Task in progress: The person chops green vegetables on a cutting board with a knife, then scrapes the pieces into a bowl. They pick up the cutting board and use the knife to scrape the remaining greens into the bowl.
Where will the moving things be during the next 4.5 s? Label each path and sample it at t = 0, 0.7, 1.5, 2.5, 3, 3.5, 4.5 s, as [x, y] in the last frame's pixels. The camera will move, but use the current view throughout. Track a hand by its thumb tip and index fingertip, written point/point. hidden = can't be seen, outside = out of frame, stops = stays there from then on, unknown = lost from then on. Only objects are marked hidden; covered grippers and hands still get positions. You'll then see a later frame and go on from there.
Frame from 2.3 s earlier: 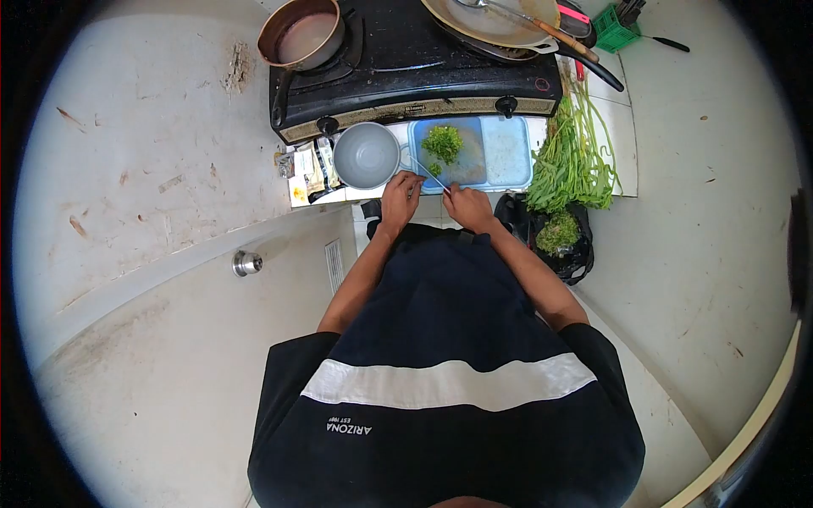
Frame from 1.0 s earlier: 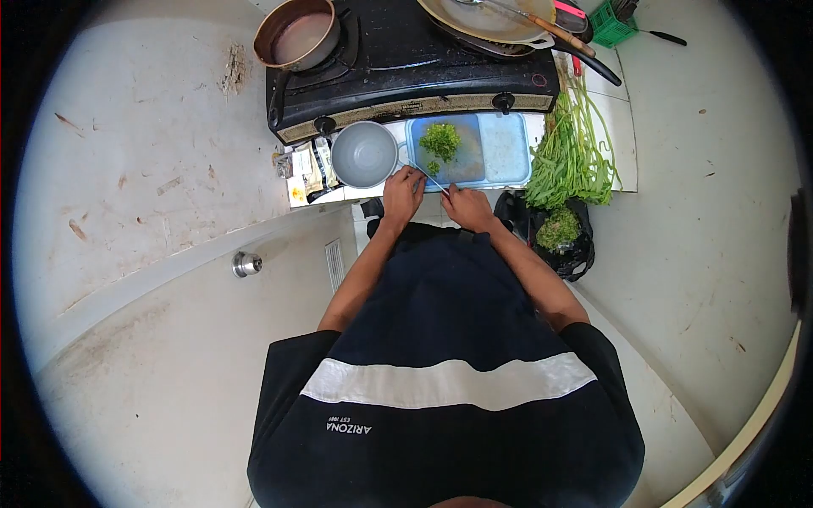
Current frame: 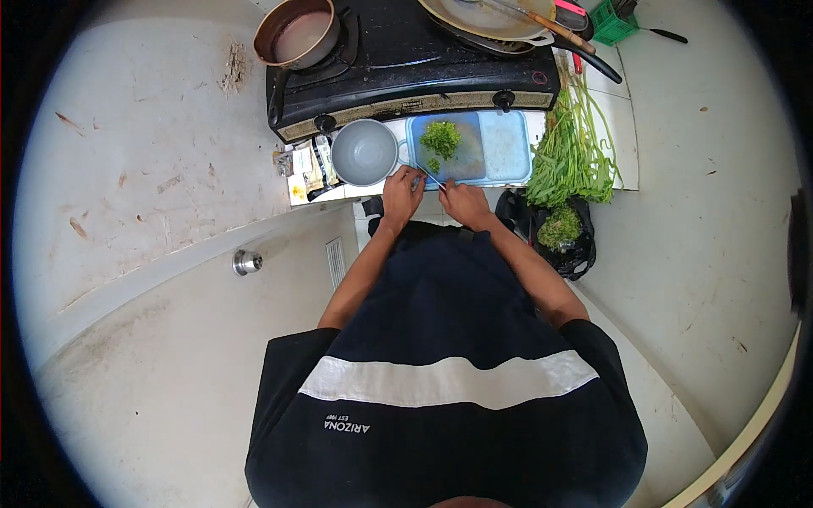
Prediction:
kitchen knife with red handle: [433, 178] [432, 180] [432, 178] [434, 179] [431, 180] [438, 167] [455, 168]
left hand: [423, 176]/[422, 173] [423, 176]/[422, 174] [423, 175]/[420, 173] [421, 179]/[421, 177] [421, 180]/[421, 177] [423, 180]/[422, 177] [435, 171]/[430, 140]
right hand: [442, 189]/[452, 188] [439, 189]/[450, 187] [439, 189]/[449, 187] [439, 190]/[450, 188] [438, 191]/[448, 190] [444, 179]/[456, 180] [463, 176]/[474, 172]

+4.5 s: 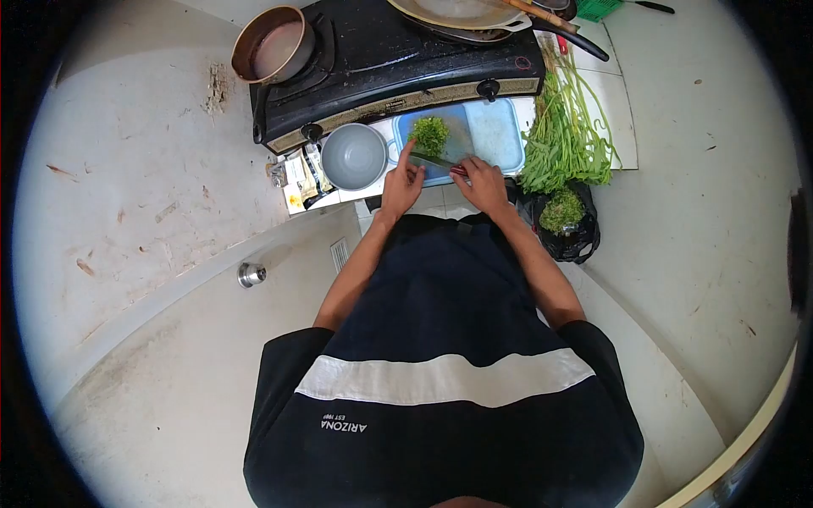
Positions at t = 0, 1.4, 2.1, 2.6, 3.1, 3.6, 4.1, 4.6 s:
kitchen knife with red handle: [445, 164] [448, 148] [451, 146] [457, 150] [477, 160] [513, 175] [521, 167] [536, 147]
left hand: [425, 169]/[416, 138] [428, 163]/[422, 141] [420, 159]/[415, 134] [417, 159]/[413, 134] [431, 162]/[425, 142] [475, 157]/[479, 142] [476, 152]/[480, 140] [480, 147]/[481, 133]
right hand: [453, 171]/[464, 166] [455, 151]/[463, 142] [461, 152]/[471, 140] [469, 158]/[479, 151] [486, 173]/[492, 176] [518, 191]/[521, 197] [524, 181]/[527, 188] [546, 164]/[553, 164]

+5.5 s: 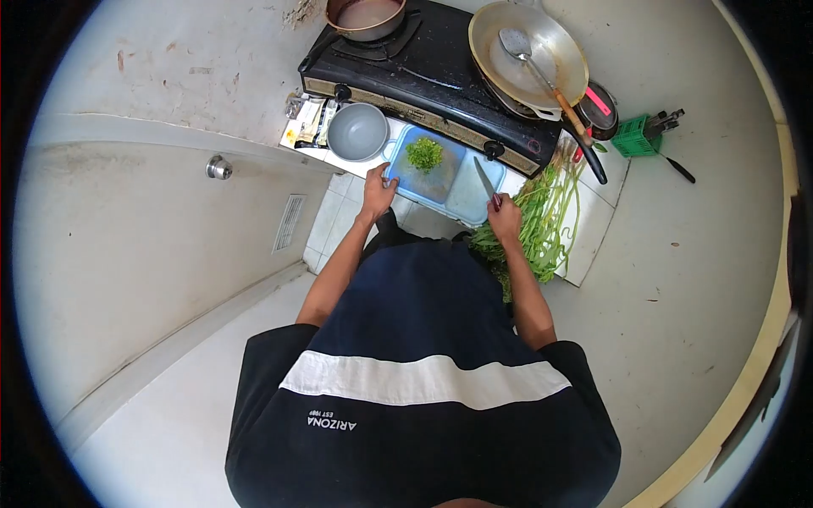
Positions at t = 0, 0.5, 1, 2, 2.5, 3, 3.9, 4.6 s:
kitchen knife with red handle: [489, 187] [491, 190] [490, 193] [468, 170] [384, 167] [383, 162] [357, 122] [346, 156]
blue plastic cutting board: [447, 175] [446, 186] [441, 196] [409, 193] [403, 196] [412, 191] [408, 188] [406, 184]
pile of chopped greens: [424, 155] [418, 170] [413, 186] [364, 180] [363, 175] [373, 168] [353, 156] [321, 141]
left hand: [396, 175]/[388, 160] [400, 175]/[370, 168] [388, 183]/[380, 177] [320, 178]/[340, 185] [316, 165]/[334, 176] [325, 162]/[344, 169] [323, 161]/[338, 167] [318, 158]/[335, 162]
right hand: [490, 198]/[498, 197] [494, 206]/[499, 201] [490, 211]/[497, 210] [462, 185]/[471, 187] [392, 176]/[405, 170] [390, 168]/[402, 165] [366, 125]/[370, 117] [363, 160]/[359, 147]

